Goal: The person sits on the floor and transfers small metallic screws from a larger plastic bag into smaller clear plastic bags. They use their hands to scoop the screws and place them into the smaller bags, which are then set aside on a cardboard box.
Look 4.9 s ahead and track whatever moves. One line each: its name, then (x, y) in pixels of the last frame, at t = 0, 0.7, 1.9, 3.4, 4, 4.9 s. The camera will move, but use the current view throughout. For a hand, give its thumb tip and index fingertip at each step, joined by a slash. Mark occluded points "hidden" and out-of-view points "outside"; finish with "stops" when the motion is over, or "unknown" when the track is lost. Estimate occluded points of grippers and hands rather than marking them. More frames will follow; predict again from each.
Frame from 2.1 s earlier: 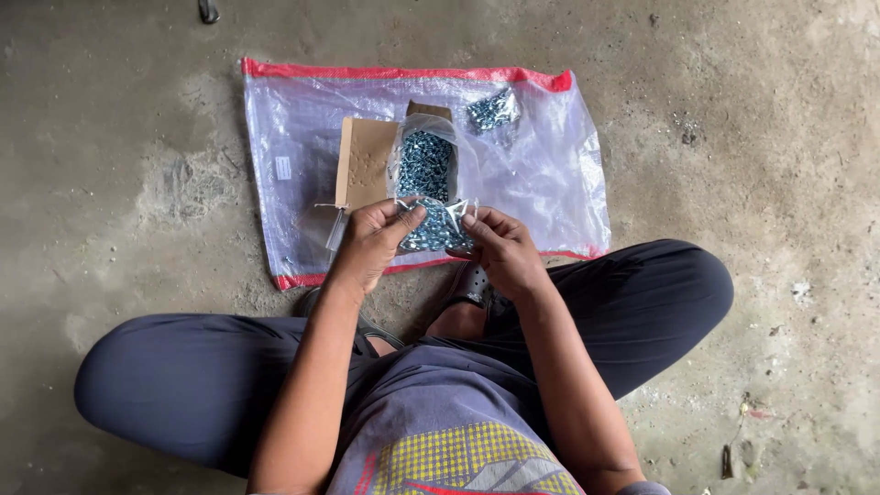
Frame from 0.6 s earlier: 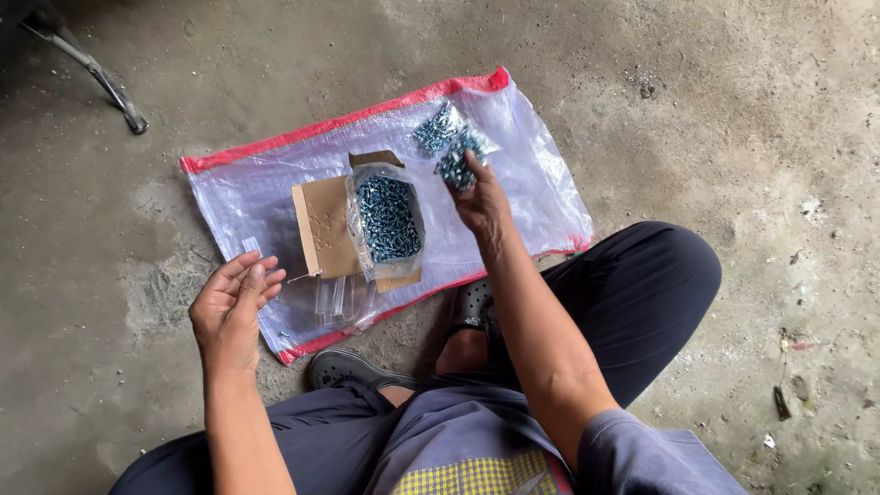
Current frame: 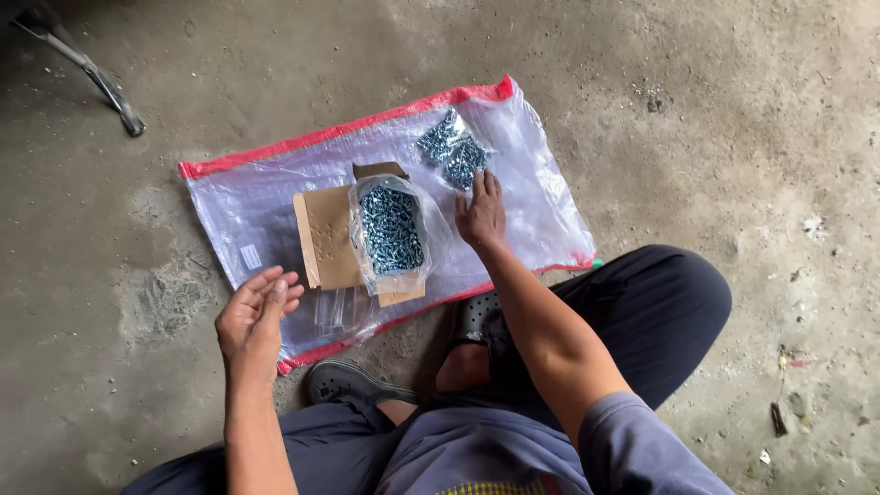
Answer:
left hand: (282, 282)/(278, 270) (298, 282)/(301, 280) (327, 301)/(312, 302) (326, 280)/(317, 277) (329, 294)/(318, 296) (271, 308)/(279, 305)
right hand: (460, 197)/(476, 174) (468, 181)/(476, 160) (405, 258)/(402, 242) (414, 246)/(416, 228) (398, 243)/(386, 215) (383, 232)/(378, 214)

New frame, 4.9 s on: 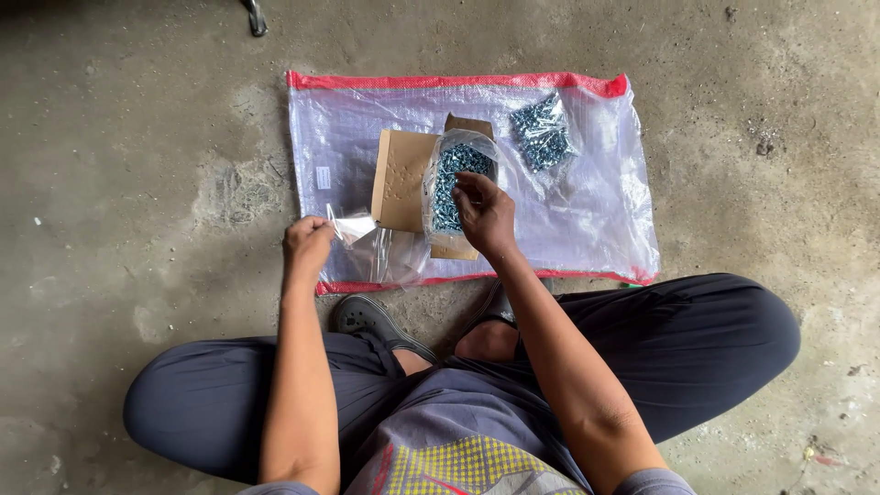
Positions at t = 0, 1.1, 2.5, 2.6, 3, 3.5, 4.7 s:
small clear open plastic bag: (352, 228) (441, 195) (474, 239) (476, 243) (473, 240) (469, 242) (436, 235)
left hand: (330, 230)/(337, 230) (456, 170)/(463, 165) (490, 217)/(481, 214) (495, 222)/(485, 219) (477, 224)/(477, 224) (471, 215)/(473, 221) (437, 267)/(457, 185)
right hand: (456, 190)/(457, 172) (527, 173)/(525, 173) (501, 239)/(508, 216) (499, 237)/(503, 225) (501, 225)/(499, 223) (493, 233)/(487, 227) (472, 232)/(446, 233)

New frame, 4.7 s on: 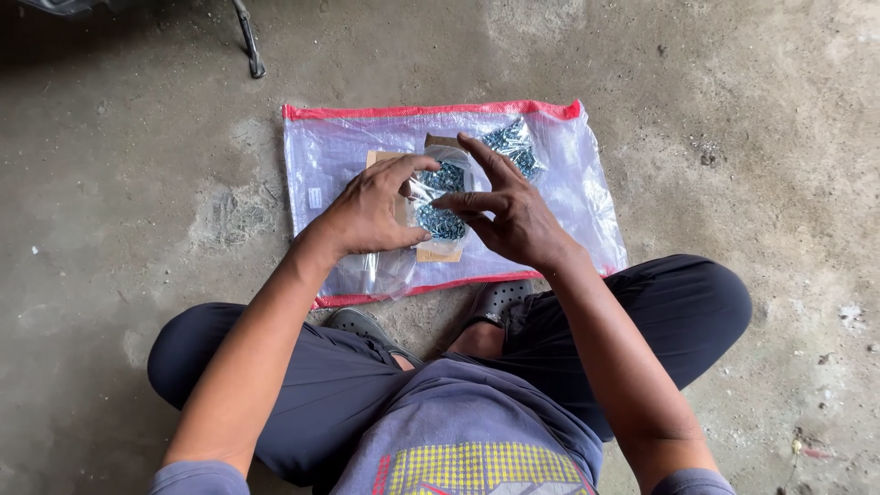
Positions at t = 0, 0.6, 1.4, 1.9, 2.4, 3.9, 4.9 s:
small clear open plastic bag: (424, 209) (431, 202) (429, 202) (443, 173) (448, 185) (417, 176) (423, 181)
left hand: (425, 239)/(439, 165) (420, 214)/(441, 170) (446, 220)/(431, 177) (447, 181)/(438, 125) (458, 187)/(448, 163) (407, 179)/(413, 163) (414, 187)/(418, 170)
right hand: (454, 205)/(431, 203) (453, 217)/(441, 203) (443, 214)/(440, 190) (453, 183)/(454, 160) (473, 198)/(460, 174) (440, 221)/(441, 218) (466, 175)/(464, 173)

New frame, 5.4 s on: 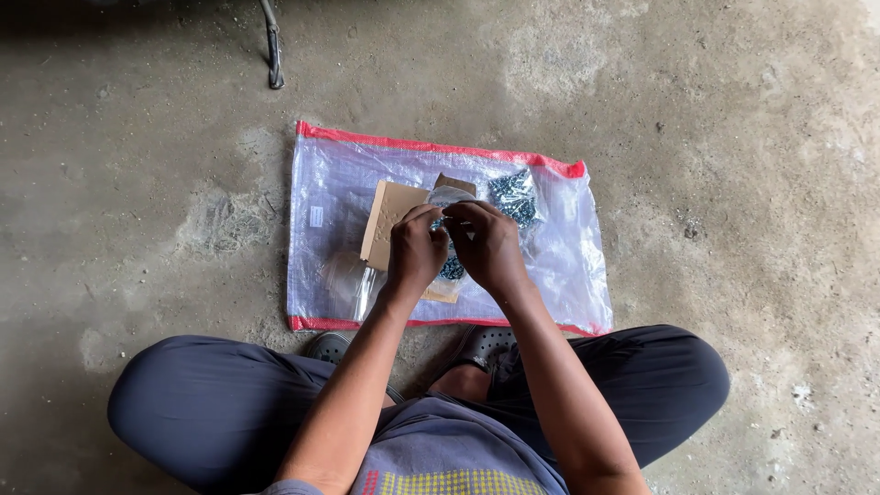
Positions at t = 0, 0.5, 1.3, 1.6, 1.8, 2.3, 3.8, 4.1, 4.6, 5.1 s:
small clear open plastic bag: (443, 224) (433, 222) (412, 215) (424, 219) (435, 223) (435, 222) (432, 224) (445, 229) stops
left hand: (441, 230)/(448, 213) (423, 230)/(431, 211) (406, 224)/(414, 208) (414, 228)/(424, 210) (424, 232)/(433, 213) (426, 228)/(436, 208) (419, 230)/(428, 212) (434, 232)/(445, 213) stops
right hand: (449, 219)/(443, 210) (437, 268)/(440, 261) (453, 247)/(453, 239) (469, 239)/(470, 226) (459, 234)/(454, 218) (472, 215)/(466, 210) (478, 226)/(476, 226) (455, 221)/(453, 215) (450, 214)/(445, 209) (451, 223)/(440, 213)

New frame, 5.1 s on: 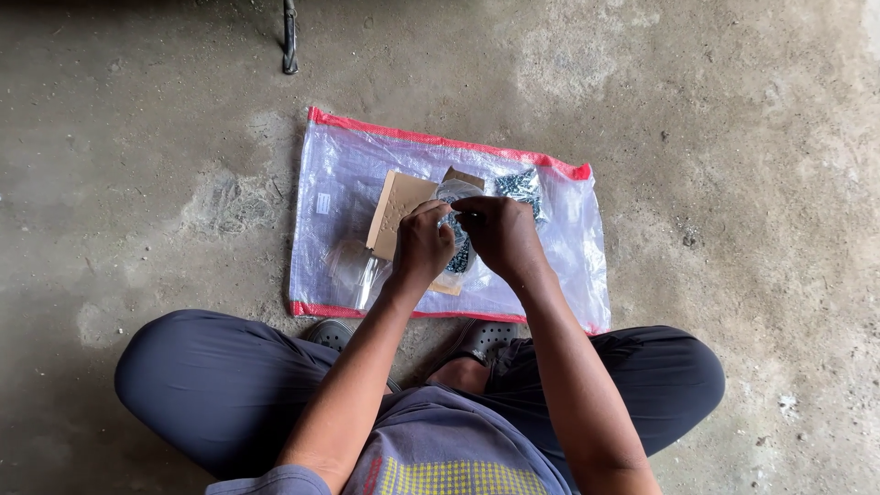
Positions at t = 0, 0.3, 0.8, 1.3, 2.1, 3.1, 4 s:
small clear open plastic bag: (454, 223) (449, 216) (421, 207) (417, 211) (436, 217) (420, 211) (417, 216)
left hand: (442, 226)/(451, 208) (437, 219)/(444, 200) (414, 214)/(421, 196) (411, 217)/(418, 199) (423, 226)/(432, 206) (416, 222)/(422, 202) (407, 227)/(418, 207)
right hand: (463, 214)/(452, 204) (482, 191)/(475, 179) (445, 253)/(443, 255) (450, 245)/(449, 242) (474, 215)/(482, 194) (448, 257)/(440, 249) (459, 237)/(457, 233)

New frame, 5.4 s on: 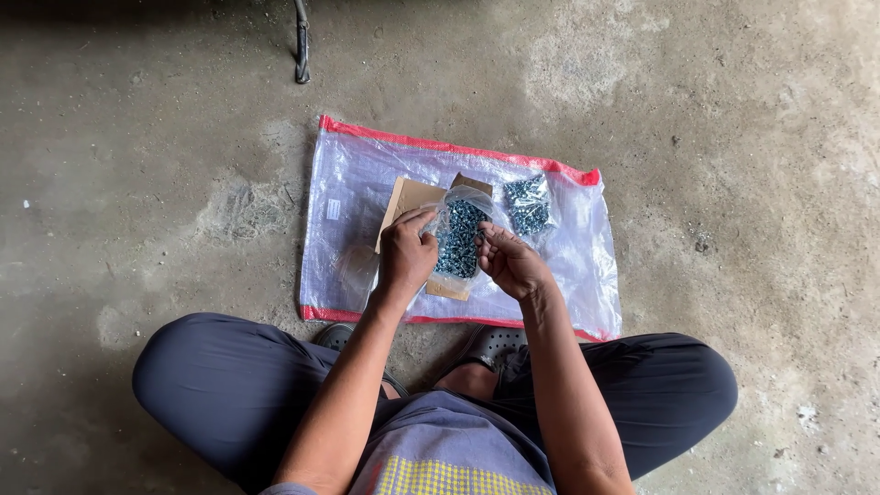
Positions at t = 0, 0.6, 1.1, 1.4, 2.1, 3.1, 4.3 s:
right hand: (487, 234)/(481, 227) (454, 226)/(447, 217) (483, 210)/(479, 202) (445, 261)/(438, 237) (456, 250)/(454, 245) (477, 229)/(478, 225) (469, 232)/(460, 230)

